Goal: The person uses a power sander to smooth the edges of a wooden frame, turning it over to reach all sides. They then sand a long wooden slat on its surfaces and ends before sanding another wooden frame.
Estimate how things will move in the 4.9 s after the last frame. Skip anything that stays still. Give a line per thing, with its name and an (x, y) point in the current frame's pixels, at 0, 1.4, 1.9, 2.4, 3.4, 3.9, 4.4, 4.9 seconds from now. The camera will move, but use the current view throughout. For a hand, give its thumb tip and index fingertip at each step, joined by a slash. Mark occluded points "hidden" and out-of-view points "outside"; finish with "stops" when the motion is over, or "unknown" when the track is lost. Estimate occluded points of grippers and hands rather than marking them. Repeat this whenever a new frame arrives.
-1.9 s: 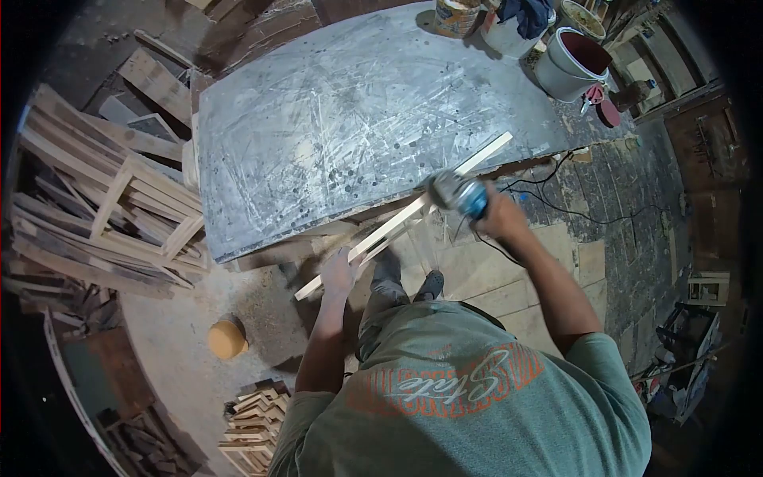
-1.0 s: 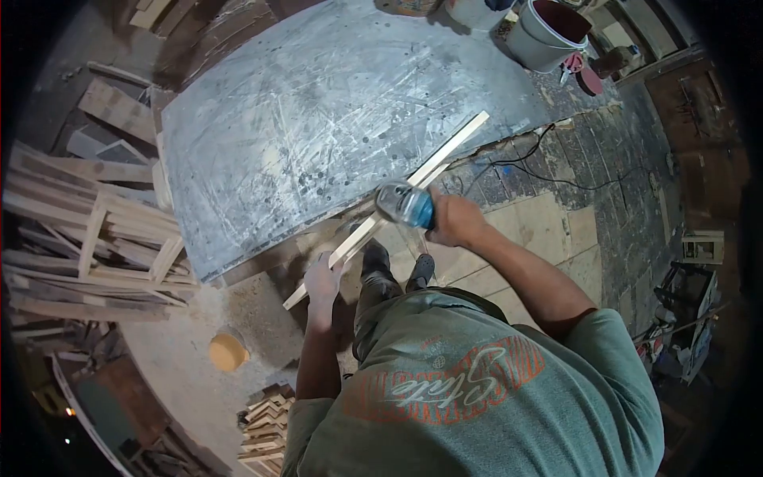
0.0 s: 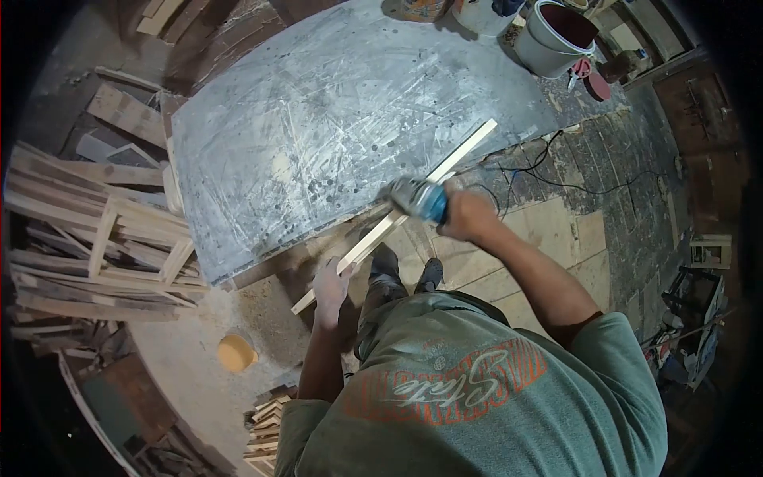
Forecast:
blue and black power sander: (427, 202) (601, 219) (633, 243) (503, 165) (507, 142) (426, 126) (433, 100) (405, 121)
long pale wooden frame: (391, 221) (388, 226) (300, 163) (258, 100) (239, 99) (268, 108) (290, 123) (291, 120)
left hand: (352, 266)/(338, 261) (338, 281)/(317, 273) (150, 311)/(148, 306) (182, 133)/(166, 124) (224, 127)/(208, 135) (215, 170)/(192, 185) (239, 204)/(207, 203) (234, 198)/(204, 205)
right hand: (444, 228)/(451, 195) (587, 236)/(599, 217) (620, 251)/(624, 242) (485, 190)/(501, 164) (494, 166)/(505, 147) (427, 154)/(440, 118) (439, 127)/(455, 92) (413, 149)/(427, 110)

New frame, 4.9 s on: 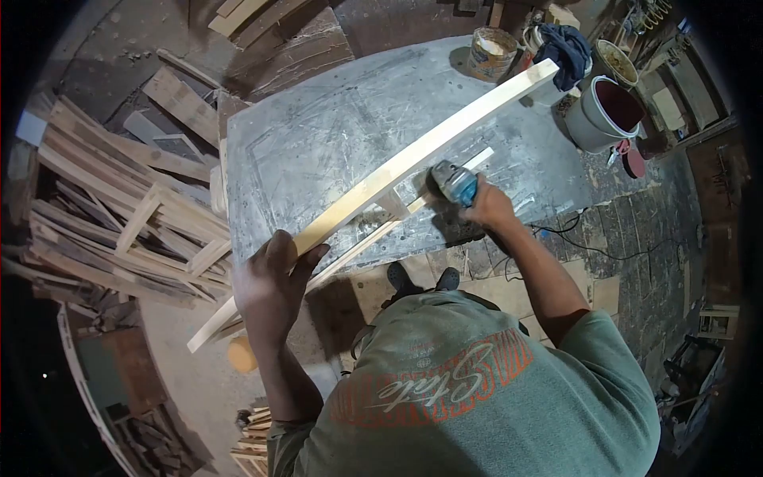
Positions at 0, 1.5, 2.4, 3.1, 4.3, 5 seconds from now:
blue and black power sander: (460, 186) (540, 156) (467, 168) (481, 159) (344, 261) (322, 279)
long pale wooden frame: (379, 191) (379, 189) (421, 143) (420, 147) (254, 259) (251, 263)
left hand: (317, 249)/(288, 249) (311, 251)/(284, 252) (367, 187)/(325, 191) (368, 187)/(322, 182) (231, 287)/(225, 279) (233, 288)/(227, 280)
right hand: (463, 214)/(481, 178) (531, 177)/(547, 161) (475, 197)/(486, 160) (491, 187)/(501, 157) (349, 286)/(366, 247) (328, 301)/(337, 271)

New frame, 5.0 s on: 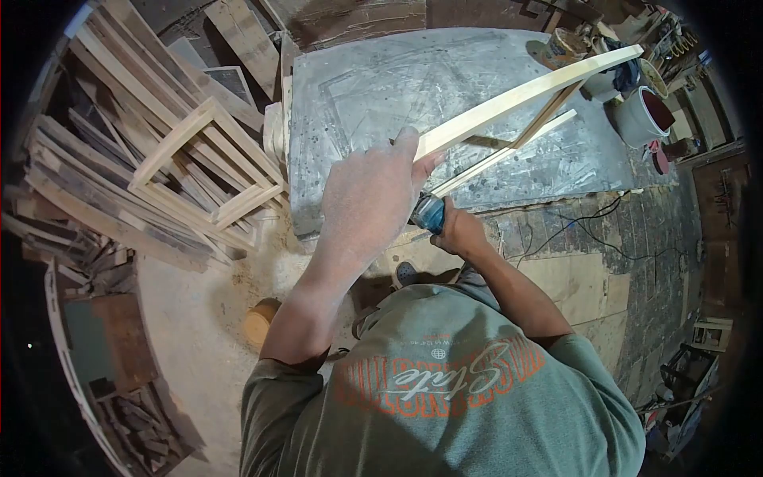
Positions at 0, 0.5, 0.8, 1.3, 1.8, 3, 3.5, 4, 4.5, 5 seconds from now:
blue and black power sander: (430, 213) (464, 200) (514, 166) (474, 187) (522, 161) (599, 271) (618, 305) (622, 289) (577, 241) (561, 214)
long pale wooden frame: (483, 125) (494, 121) (496, 121) (519, 111) (520, 108) (573, 122) (631, 195) (537, 229) (499, 219) (495, 221)
left hand: (439, 156)/(401, 158) (441, 158)/(403, 156) (443, 159)/(403, 158) (437, 156)/(399, 148) (439, 156)/(404, 152) (543, 127)/(504, 108) (600, 229)/(562, 208) (500, 261)/(476, 256) (469, 245)/(452, 237) (469, 243)/(452, 240)
right hand: (436, 238)/(449, 205) (470, 227)/(486, 189) (507, 191)/(526, 172) (477, 216)/(496, 180) (521, 188)/(542, 160) (586, 288)/(595, 270) (612, 309)/(609, 308) (616, 297)/(616, 291) (573, 266)/(587, 235) (565, 240)/(576, 206)

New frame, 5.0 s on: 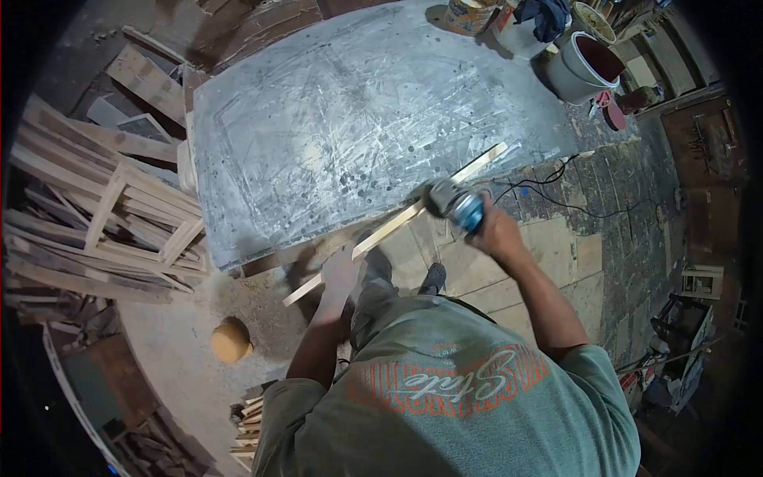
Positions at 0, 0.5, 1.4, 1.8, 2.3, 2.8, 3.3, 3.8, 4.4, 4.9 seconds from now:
blue and black power sander: (464, 209) (413, 237) (514, 174) (517, 174) (508, 190) (507, 185) (513, 178) (519, 172) (502, 179) (453, 209)
long pale wooden frame: (396, 223) (410, 212) (411, 212) (410, 213) (407, 214) (408, 214) (411, 213) (415, 211) (406, 216) (400, 219)
right hand: (470, 239)/(484, 195) (434, 263)/(434, 219) (512, 203)/(532, 169) (515, 202)/(535, 166) (507, 219)/(527, 185) (507, 211)/(525, 179) (512, 207)/(531, 169) (518, 201)/(535, 173) (502, 208)/(522, 180) (466, 240)/(474, 208)

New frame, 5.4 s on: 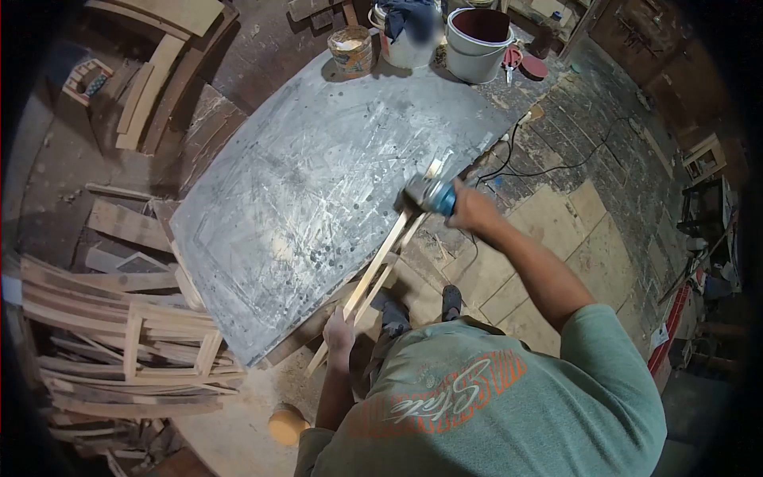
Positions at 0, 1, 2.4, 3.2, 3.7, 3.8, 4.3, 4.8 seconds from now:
blue and black power sander: (438, 197) (425, 218) (551, 192) (556, 220) (551, 231) (549, 233) (463, 319) (325, 449)
long pale wooden frame: (381, 260) (380, 259) (335, 274) (258, 205) (287, 230) (285, 236) (309, 287) (310, 332)
left hand: (353, 311)/(342, 312) (354, 312)/(343, 312) (292, 345)/(274, 346) (209, 265)/(196, 282) (215, 347)/(182, 351) (210, 378)/(179, 389) (278, 371)/(274, 373) (289, 387)/(279, 378)
right hand: (453, 223)/(458, 190) (443, 245)/(443, 205) (539, 208)/(542, 195) (547, 238)/(550, 226) (545, 252)/(546, 232) (545, 256)/(545, 234) (466, 353)/(455, 300) (361, 463)/(309, 436)

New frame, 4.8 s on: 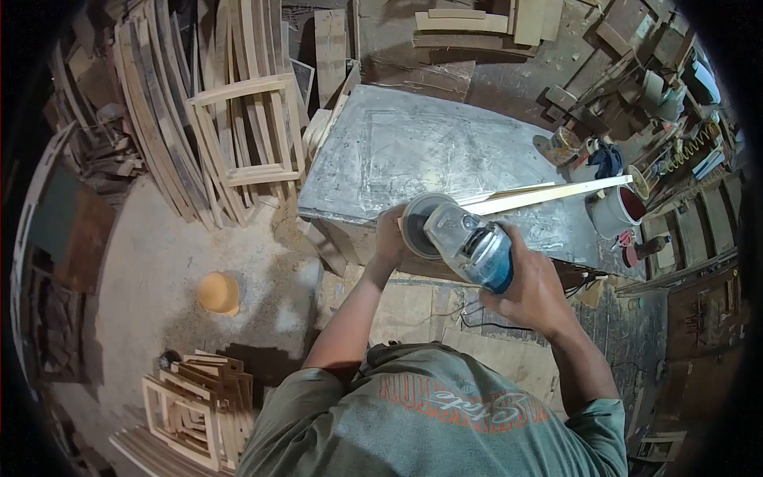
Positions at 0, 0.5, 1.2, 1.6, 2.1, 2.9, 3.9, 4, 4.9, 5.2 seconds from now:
blue and black power sander: (483, 254) (485, 257) (534, 246) (587, 229) (531, 237) (597, 217) (617, 202) (609, 201) (550, 256) (562, 295)
long pale wooden frame: (525, 198) (519, 197) (518, 193) (514, 195) (520, 196) (522, 192) (520, 181) (519, 180) (507, 149) (494, 138)
left hand: (430, 221)/(426, 210) (429, 217)/(418, 220) (423, 207)/(409, 218) (419, 206)/(409, 216) (410, 213)/(405, 219) (413, 204)/(403, 218) (404, 199)/(400, 205) (403, 198)/(398, 204) (404, 166)/(396, 162) (392, 168)/(386, 172)
right hand: (490, 292)/(500, 227) (495, 297)/(505, 233) (532, 284)/(549, 226) (577, 258)/(587, 219) (537, 278)/(552, 222) (593, 245)/(603, 206) (609, 229)/(615, 196) (604, 229)/(610, 195) (535, 288)/(562, 244) (545, 313)/(563, 288)

